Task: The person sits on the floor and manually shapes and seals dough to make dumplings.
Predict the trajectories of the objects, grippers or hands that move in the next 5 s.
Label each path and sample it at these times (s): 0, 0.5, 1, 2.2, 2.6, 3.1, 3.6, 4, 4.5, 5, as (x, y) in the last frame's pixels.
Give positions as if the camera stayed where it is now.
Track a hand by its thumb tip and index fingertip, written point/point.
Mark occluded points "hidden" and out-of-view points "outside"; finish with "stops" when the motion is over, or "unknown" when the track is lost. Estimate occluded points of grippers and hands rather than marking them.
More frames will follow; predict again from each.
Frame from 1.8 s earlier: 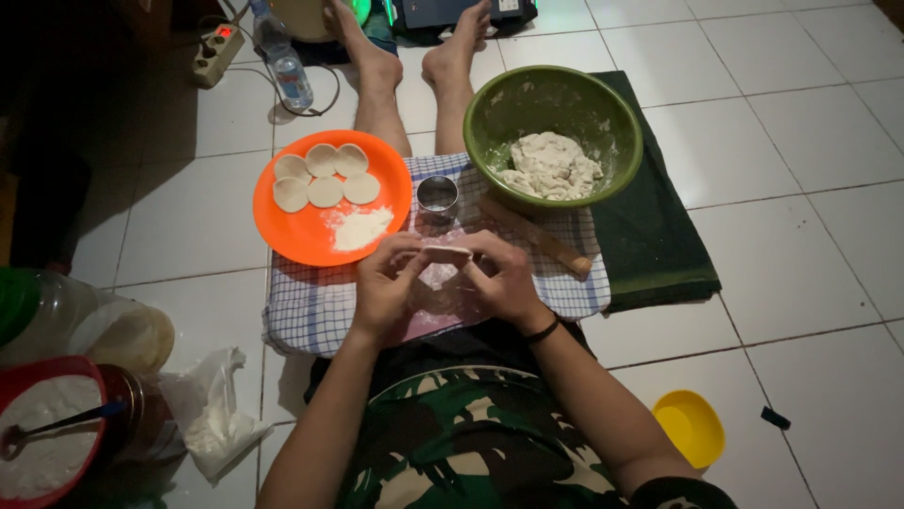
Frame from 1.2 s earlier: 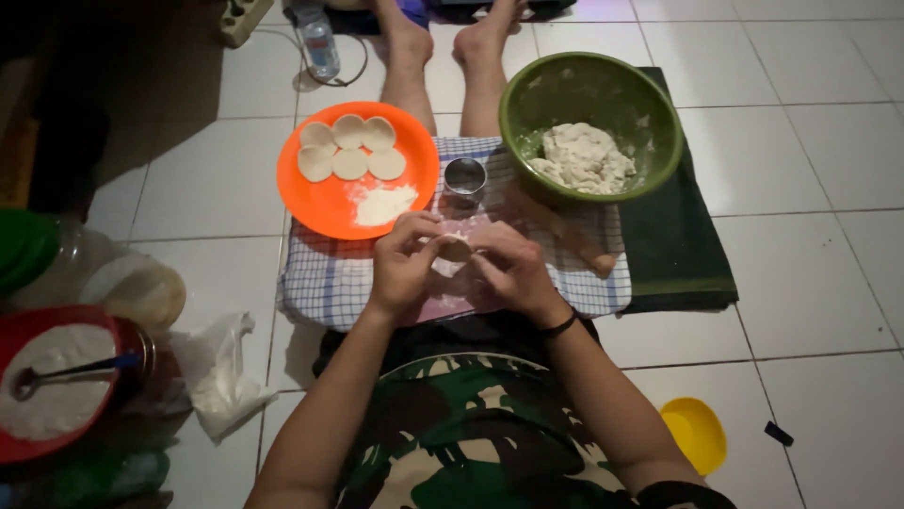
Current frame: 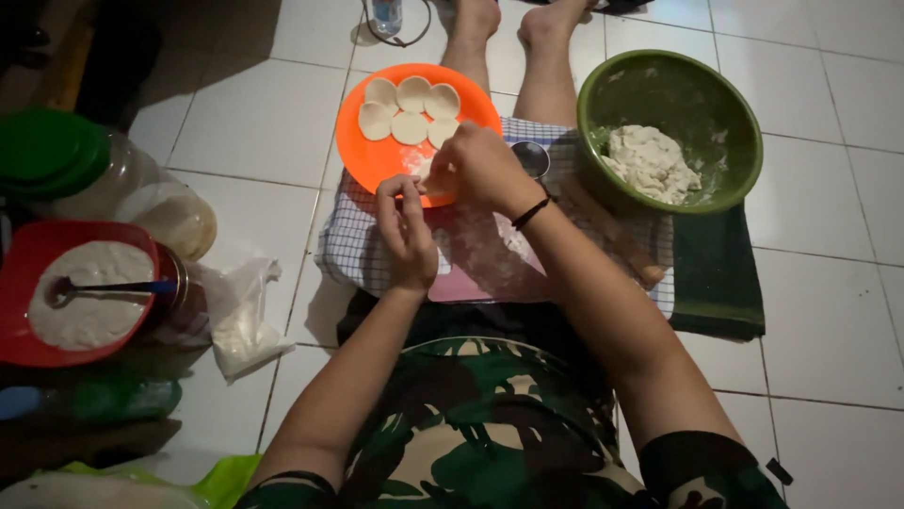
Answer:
round dough wrapper: (436, 181) (431, 175) (478, 175) (531, 240) (536, 241) (537, 237) (539, 248) (530, 250) (540, 237) (535, 247)
left hand: (410, 191)/(425, 186) (407, 192)/(424, 187) (453, 190)/(448, 171) (534, 241)/(536, 230) (536, 247)/(540, 238) (540, 241)/(536, 224) (535, 244)/(535, 235) (540, 249)/(546, 245) (537, 236)/(534, 225) (544, 249)/(535, 243)
right hand: (436, 176)/(443, 178) (430, 169)/(435, 159) (488, 175)/(487, 173) (547, 256)/(538, 247) (545, 250)/(547, 252) (549, 251)/(547, 246) (541, 254)/(537, 249) (536, 255)/(539, 248) (553, 250)/(548, 238) (538, 258)/(533, 240)

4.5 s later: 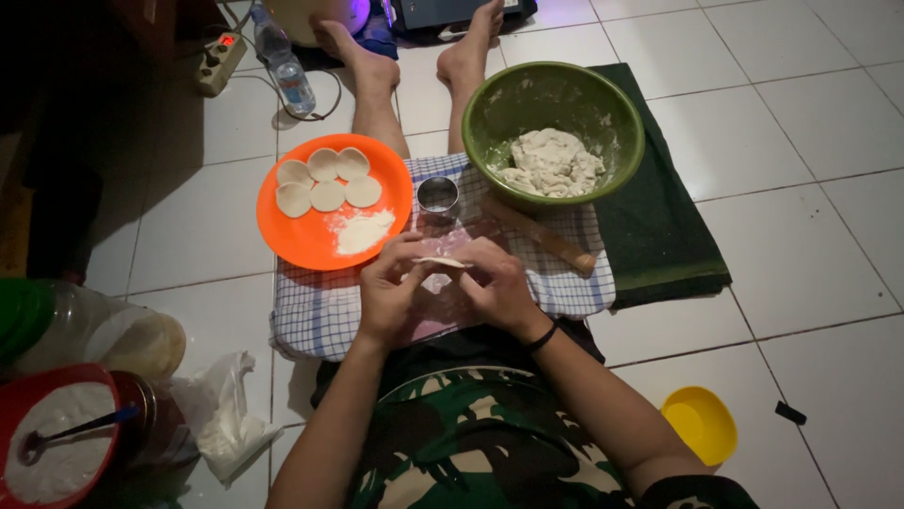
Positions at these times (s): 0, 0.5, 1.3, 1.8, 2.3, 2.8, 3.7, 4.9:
left hand: (439, 265)/(432, 256) (448, 274)/(438, 272) (452, 275)/(445, 273) (457, 277)/(447, 272) (437, 261)/(430, 253) (442, 264)/(438, 264) (453, 274)/(442, 259) (440, 265)/(432, 251)
right hand: (461, 271)/(448, 263) (451, 283)/(436, 269) (446, 286)/(435, 274) (454, 278)/(448, 272) stops

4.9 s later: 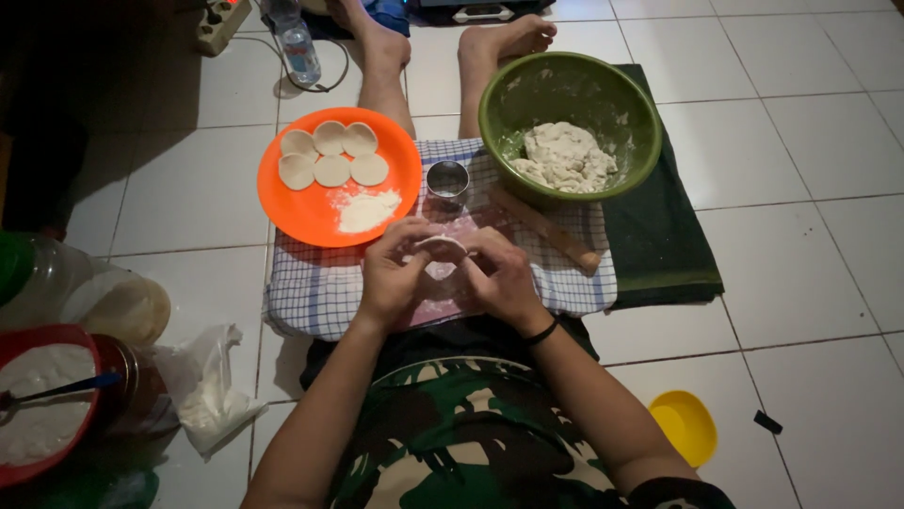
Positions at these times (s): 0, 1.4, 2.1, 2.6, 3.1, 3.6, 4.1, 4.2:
left hand: (447, 250)/(440, 234) (459, 261)/(448, 242) (456, 258)/(450, 254) (444, 247)/(439, 238) (449, 250)/(443, 248) (451, 256)/(443, 253) (440, 246)/(436, 243) (456, 260)/(444, 232)

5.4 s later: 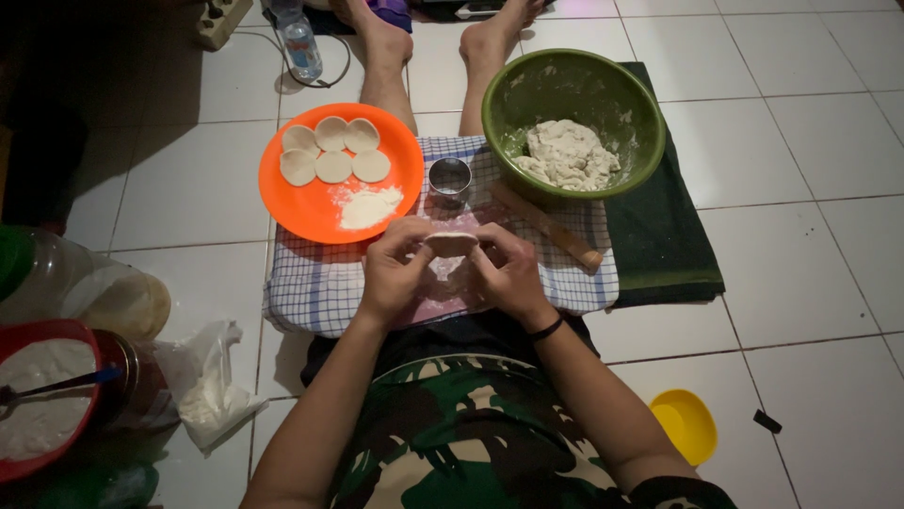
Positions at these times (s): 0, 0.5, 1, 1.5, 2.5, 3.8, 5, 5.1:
right hand: (467, 246)/(461, 242) (459, 265)/(455, 256) (453, 270)/(448, 264) (457, 260)/(447, 254) (463, 258)/(453, 249) (453, 270)/(444, 251) (461, 249)/(459, 248) (461, 257)/(458, 249)

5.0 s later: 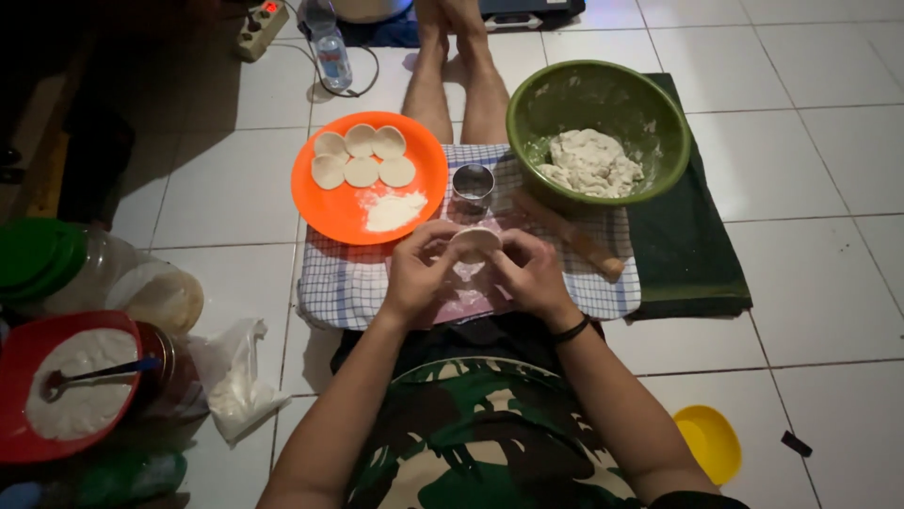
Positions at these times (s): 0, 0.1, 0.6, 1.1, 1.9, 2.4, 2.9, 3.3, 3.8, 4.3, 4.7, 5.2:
left hand: (463, 242)/(458, 229) (472, 252)/(464, 234) (470, 250)/(468, 240) (471, 250)/(471, 250) (483, 257)/(474, 256) (474, 247)/(469, 236) (478, 253)/(475, 247) (470, 248)/(465, 238) (474, 244)/(466, 226) (476, 263)/(476, 255) stops
right hand: (486, 254)/(485, 253) (486, 262)/(484, 254) (485, 264)/(485, 263) (483, 256)/(484, 254) (488, 253)/(483, 250) (487, 247)/(488, 239) (483, 252)/(482, 251) (483, 249)/(485, 234) (485, 242)/(479, 236) (480, 250)/(478, 248) (478, 254)/(475, 251) (475, 255)/(471, 249)

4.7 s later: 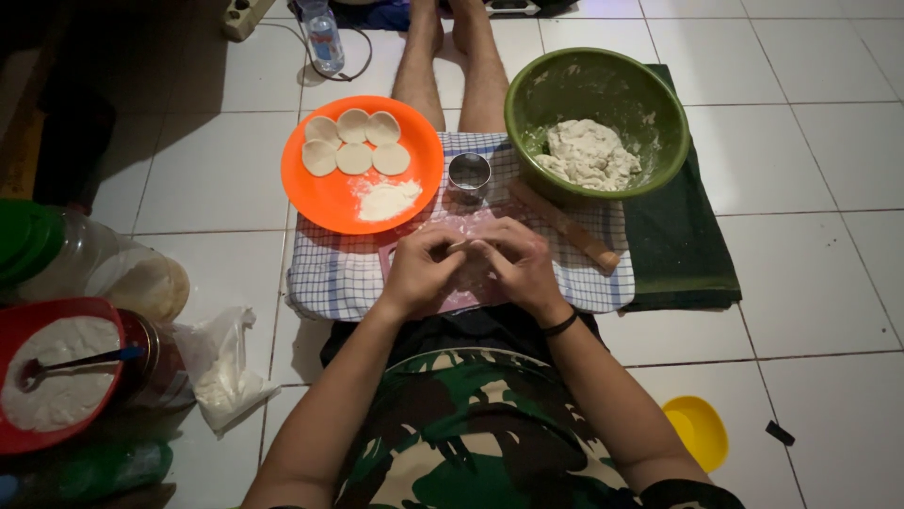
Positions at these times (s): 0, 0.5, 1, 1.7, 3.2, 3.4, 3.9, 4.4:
right hand: (472, 243)/(469, 240) (468, 244)/(464, 238) (479, 234)/(475, 224) (487, 247)/(468, 236) (483, 233)/(477, 225) (485, 250)/(468, 234) (486, 255)/(458, 242) (490, 230)/(481, 221)

